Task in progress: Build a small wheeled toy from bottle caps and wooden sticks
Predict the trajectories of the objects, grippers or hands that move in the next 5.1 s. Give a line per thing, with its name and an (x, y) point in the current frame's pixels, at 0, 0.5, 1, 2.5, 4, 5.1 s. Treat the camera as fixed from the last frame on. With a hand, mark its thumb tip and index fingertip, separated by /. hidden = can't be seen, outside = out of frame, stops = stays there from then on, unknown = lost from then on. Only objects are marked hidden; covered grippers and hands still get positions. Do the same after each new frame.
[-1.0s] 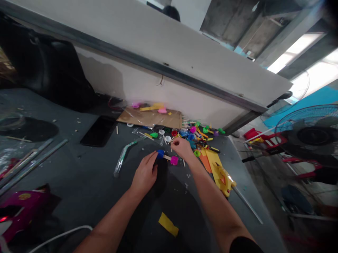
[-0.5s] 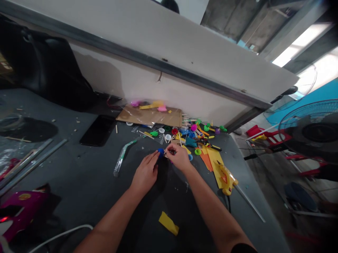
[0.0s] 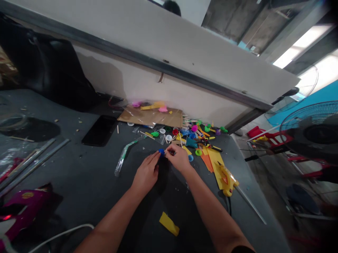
right hand: (167, 152)/(166, 153) (167, 152)/(166, 152) (173, 147)/(172, 148) (176, 152)/(177, 153) (171, 154)/(170, 155) (173, 152)/(171, 152)

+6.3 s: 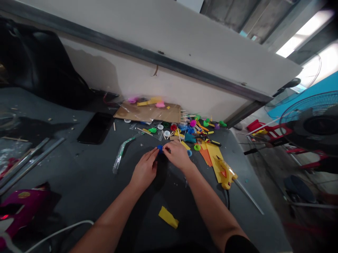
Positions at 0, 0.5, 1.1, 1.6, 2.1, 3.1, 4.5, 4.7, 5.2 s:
left hand: (155, 161)/(161, 149) (155, 158)/(158, 146) (159, 153)/(163, 145) (160, 153)/(163, 145) (162, 152)/(164, 147) (161, 152)/(164, 147) (160, 147)/(159, 147) (163, 149)/(161, 151) (165, 153)/(164, 155)
right hand: (164, 148)/(164, 150) (166, 148)/(164, 147) (166, 147)/(165, 146) (165, 148)/(165, 147) (165, 148)/(164, 147) (165, 148)/(164, 148) (163, 142)/(161, 137) (162, 144)/(161, 143) (161, 146)/(160, 145)

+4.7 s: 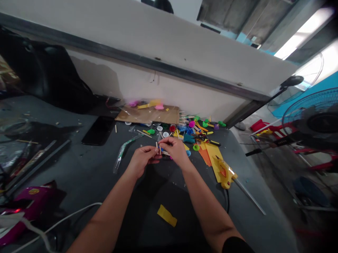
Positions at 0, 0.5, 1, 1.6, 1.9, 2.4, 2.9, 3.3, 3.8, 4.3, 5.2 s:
bunch of short wooden sticks: (157, 145) (159, 148) (161, 148) (153, 150) (152, 151) (150, 150) (151, 150) (150, 149) (149, 149) (152, 150) (156, 158)
thin wooden stick piece: hidden hidden hidden (162, 137) (161, 137) (161, 141) (161, 143) (185, 133) hidden hidden hidden
short flat wooden stick: hidden hidden hidden hidden hidden hidden hidden (173, 142) (172, 141) (159, 149) hidden
left hand: (161, 149)/(160, 151) (163, 153)/(162, 154) (162, 151)/(164, 149) (155, 153)/(156, 153) (154, 155)/(155, 155) (153, 154)/(153, 154) (153, 154)/(154, 154) (153, 154)/(153, 153) (152, 153)/(153, 153) (153, 155)/(155, 155) (159, 157)/(159, 157)
right hand: (161, 144)/(159, 144) (160, 147)/(159, 145) (161, 143)/(162, 143) (170, 136)/(168, 138) (163, 137)/(166, 138) (162, 147)/(162, 141) (163, 149)/(160, 145) (184, 136)/(185, 136) (175, 140)/(175, 142) (158, 149)/(157, 144) (156, 152)/(155, 151)

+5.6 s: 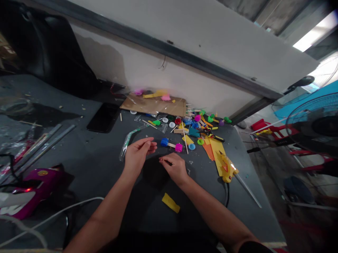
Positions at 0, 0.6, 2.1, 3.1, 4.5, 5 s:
stick chassis with blue and magenta caps: (172, 145) (172, 145) (172, 146) (170, 153) stops
bunch of short wooden sticks: (165, 151) (169, 154) (182, 142) (169, 143) stops
left hand: (152, 140)/(153, 138) (170, 153)/(171, 153) (161, 148)/(166, 140) stops
right hand: (161, 160)/(158, 160) (172, 150)/(170, 148) (182, 142)/(180, 142) (168, 144)/(167, 145) (168, 145)/(168, 146) (170, 143)/(170, 144)

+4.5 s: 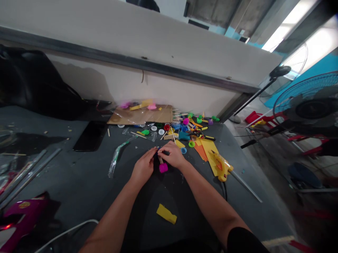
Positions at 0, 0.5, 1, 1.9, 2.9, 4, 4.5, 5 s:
bunch of short wooden sticks: (160, 152) (160, 152) (157, 151) (146, 150) (156, 158) (153, 158) (154, 158) (148, 154)
long wooden stick: (173, 136) (173, 136) (173, 136) (175, 143) (163, 144) (161, 137) (163, 136) (154, 131)
left hand: (152, 158)/(158, 149) (152, 158)/(159, 149) (158, 157)/(160, 153) (149, 154)/(150, 154) (158, 163)/(159, 164) (157, 162)/(157, 163) (157, 163)/(158, 163) (153, 159)/(151, 157)
right hand: (158, 154)/(158, 154) (159, 151)/(159, 152) (155, 152)/(156, 153) (173, 140)/(173, 139) (162, 141)/(164, 143) (154, 155)/(155, 156) (156, 156)/(155, 156) (220, 152)/(219, 155)

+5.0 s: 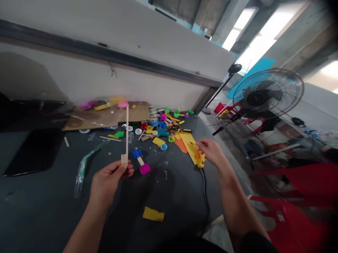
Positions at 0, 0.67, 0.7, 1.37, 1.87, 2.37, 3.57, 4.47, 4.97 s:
bunch of short wooden sticks: (124, 160) (128, 160) (128, 160) (131, 164) (128, 162) (130, 166) (130, 167) (127, 165) (118, 159)
long wooden stick: (127, 134) (131, 135) (132, 135) (137, 140) (134, 139) (141, 141) (144, 145) (146, 146) (146, 147)
yellow hot glue gun: (199, 156) (207, 156) stops
black and yellow cutters: (183, 131) (183, 131) (183, 131) (183, 131) (180, 126) (163, 169) (156, 173) (154, 176) (152, 177)
left hand: (131, 164)/(129, 162) (134, 164)/(132, 162) (134, 164)/(132, 162) (136, 167)/(136, 166) (132, 165)/(134, 168) (132, 168)/(135, 168) (128, 170)/(132, 173) (127, 167)/(130, 167) (115, 161)/(118, 156)
right hand: (197, 143)/(196, 147) (204, 160)/(208, 161) (205, 160)/(209, 161) (186, 135)/(180, 123) (184, 132)/(182, 124) (167, 176)/(163, 171) (160, 181)/(158, 178) (157, 182)/(153, 179) (154, 185)/(151, 181)

